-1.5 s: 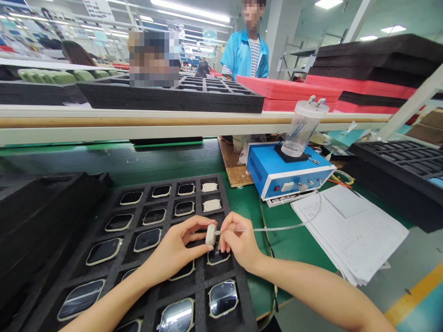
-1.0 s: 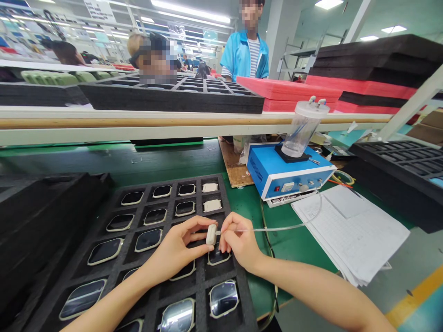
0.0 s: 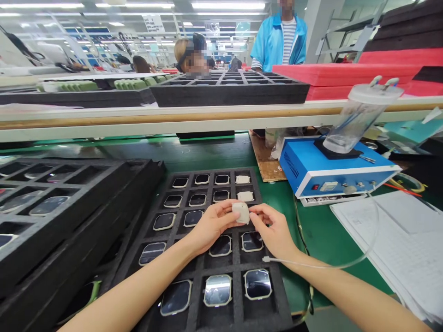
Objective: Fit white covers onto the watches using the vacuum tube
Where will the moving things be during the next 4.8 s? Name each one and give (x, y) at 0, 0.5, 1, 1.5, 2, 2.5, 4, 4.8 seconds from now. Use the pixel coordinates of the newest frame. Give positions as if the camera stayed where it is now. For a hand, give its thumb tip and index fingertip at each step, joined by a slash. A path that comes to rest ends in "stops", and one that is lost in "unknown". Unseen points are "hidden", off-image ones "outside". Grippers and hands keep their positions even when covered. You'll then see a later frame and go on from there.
watch with white cover: (240, 213) (242, 216) (239, 210) (222, 205) (216, 205) (218, 200) (227, 192) (225, 184)
watch with white cover: (245, 196) (245, 196) (245, 196) (245, 196) (244, 196) (242, 190) (242, 184) (238, 178)
left hand: (241, 212)/(245, 205) (244, 218)/(248, 206) (242, 211)/(243, 200) (225, 201)/(227, 197) (230, 201)/(224, 206) (232, 197)/(232, 196) (244, 188)/(242, 192) (240, 182)/(238, 181)
right hand: (252, 214)/(248, 214) (253, 216)/(248, 219) (268, 200)/(262, 202) (260, 193)/(255, 193) (244, 196)/(243, 197) (245, 193)/(241, 188) (249, 188)/(249, 191) (262, 180)/(260, 183)

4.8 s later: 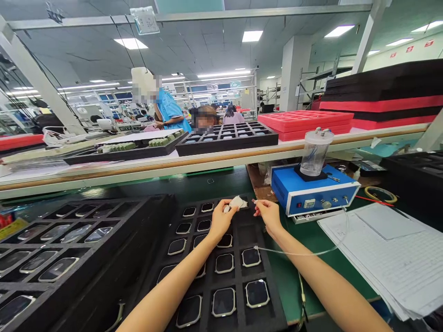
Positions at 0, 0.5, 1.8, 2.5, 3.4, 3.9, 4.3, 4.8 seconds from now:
clear vacuum tube: (316, 254) (316, 254) (316, 254) (316, 254) hidden hidden hidden (298, 228)
watch with white cover: (226, 208) hidden (231, 221) (233, 221) (223, 224) (227, 225) (229, 224) (235, 224)
watch with white cover: (237, 203) (244, 215) stops
left hand: (238, 206)/(236, 206) (244, 214)/(242, 209) (233, 221)/(237, 212) (234, 221)/(235, 212) (226, 215)/(231, 217) (224, 213)/(233, 215) (227, 216)/(233, 212) (233, 220)/(232, 208)
right hand: (255, 202)/(254, 205) (255, 203)/(254, 205) (240, 225)/(243, 228) (238, 220)/(242, 224) (266, 248)/(271, 265) unknown

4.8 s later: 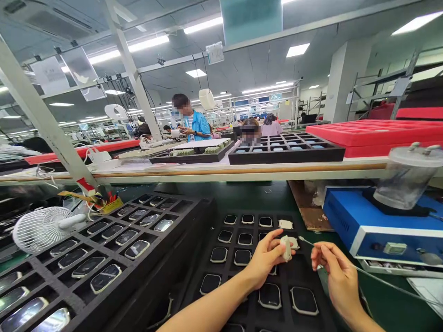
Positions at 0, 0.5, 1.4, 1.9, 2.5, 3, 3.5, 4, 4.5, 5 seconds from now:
clear vacuum tube: (391, 285) (394, 284) (384, 281) (373, 279) (374, 279) (397, 286) (408, 291) (406, 291) stops
watch with white cover: (285, 248) (267, 227) (295, 257) stops
left hand: (285, 243)/(280, 228) (270, 233)/(263, 214) (298, 266)/(298, 248) stops
right hand: (319, 247)/(314, 250) (319, 255)/(313, 256) (319, 262)/(317, 266) (318, 263)/(315, 266) (317, 262)/(315, 266) (316, 260)/(315, 266) stops

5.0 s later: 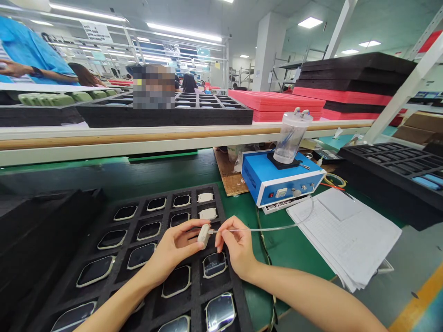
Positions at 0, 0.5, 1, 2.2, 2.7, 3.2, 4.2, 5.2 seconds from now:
clear vacuum tube: (281, 228) (281, 227) (280, 227) (282, 227) (290, 263) stops
watch with white cover: (204, 235) (204, 235) (204, 235) (203, 235) (198, 232) (198, 233) (203, 206) (190, 210)
left hand: (206, 243)/(210, 223) (206, 243)/(209, 224) (206, 243)/(209, 224) (205, 243)/(209, 223) (194, 225)/(205, 219) (199, 230)/(206, 225) (212, 209)/(210, 206) (207, 215)/(207, 216)
right hand: (221, 230)/(221, 235) (221, 229)/(221, 235) (220, 230)/(221, 236) (223, 229)/(222, 235) (212, 228)/(209, 230) (208, 235)/(205, 238) (228, 215)/(225, 217) (217, 224)/(217, 226)

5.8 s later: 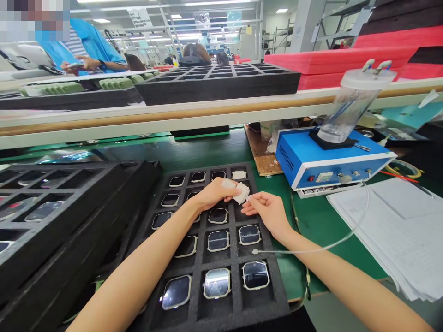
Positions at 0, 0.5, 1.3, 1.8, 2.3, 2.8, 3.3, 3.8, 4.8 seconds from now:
watch with white cover: (229, 184) (230, 186) (238, 179) (235, 200) (237, 203) (242, 206) (245, 208) (245, 209) (255, 190)
left hand: (243, 192)/(243, 193) (243, 196)/(241, 198) (246, 187)/(246, 185) (242, 190)/(248, 196) (244, 201)/(241, 196) (248, 207)/(241, 204) (252, 211)/(246, 207) (253, 212)/(245, 208) (251, 205)/(246, 194)
right hand: (248, 197)/(248, 201) (247, 199)/(249, 203) (268, 205)/(270, 202) (265, 204)/(267, 202) (267, 204)/(264, 199) (257, 196)/(254, 193) (253, 201)/(252, 200) (253, 202)/(251, 202) (258, 196)/(256, 183)

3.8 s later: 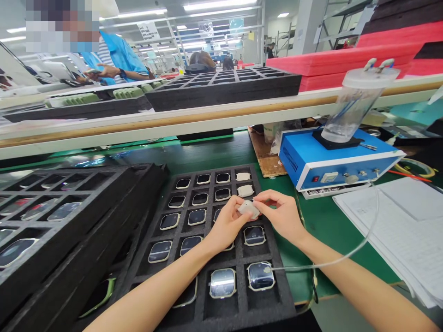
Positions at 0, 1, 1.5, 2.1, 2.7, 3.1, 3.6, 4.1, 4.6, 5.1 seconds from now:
clear vacuum tube: (341, 259) (341, 259) (341, 259) outside (345, 208) (322, 216) (321, 218) (321, 223) (318, 220) (315, 217)
watch with white cover: (248, 209) (259, 190) (273, 191) stops
white watch with black screen: (254, 235) (254, 235) (254, 235) (247, 224) (239, 210) (236, 210) (236, 211) (237, 214) stops
left hand: (257, 212)/(249, 209) (255, 205)/(250, 195) (255, 248)/(260, 237) (255, 240)/(259, 242) (243, 206)/(244, 206) (242, 205)/(241, 203) (240, 205)/(239, 206) (243, 208)/(241, 212) (237, 204)/(245, 203) (233, 206)/(245, 201)
right hand: (256, 202)/(254, 202) (262, 197)/(260, 184) (279, 203)/(277, 193) outside (275, 216)/(272, 220) (263, 211)/(262, 212) (262, 208)/(264, 210) (266, 209)/(266, 211) (261, 212)/(257, 210) (263, 214)/(259, 215)

